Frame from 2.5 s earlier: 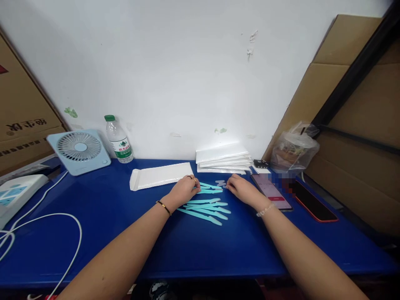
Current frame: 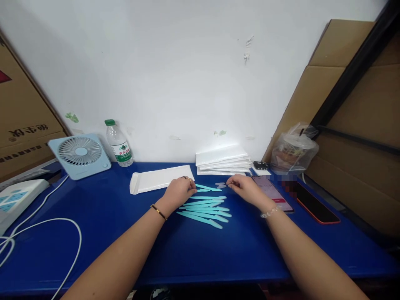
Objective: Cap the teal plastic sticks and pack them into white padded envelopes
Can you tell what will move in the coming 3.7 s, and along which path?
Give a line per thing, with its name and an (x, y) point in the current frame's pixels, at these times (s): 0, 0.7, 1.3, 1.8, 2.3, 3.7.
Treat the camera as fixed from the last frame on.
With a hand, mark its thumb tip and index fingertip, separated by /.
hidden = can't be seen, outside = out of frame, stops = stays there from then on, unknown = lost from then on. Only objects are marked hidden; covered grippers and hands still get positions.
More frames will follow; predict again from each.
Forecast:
clear plastic cap: (223, 186) (223, 187) (217, 193) (222, 196) (222, 196) hidden
left hand: (197, 192)/(194, 192) (192, 192)/(190, 194) (198, 193)/(196, 194) (194, 188)/(193, 189) (192, 188)/(192, 190) (202, 215)/(203, 188)
right hand: (229, 187)/(226, 188) (226, 188)/(226, 191) (220, 192)/(219, 197) (226, 185)/(225, 188) (230, 187)/(228, 189) (214, 213)/(210, 190)

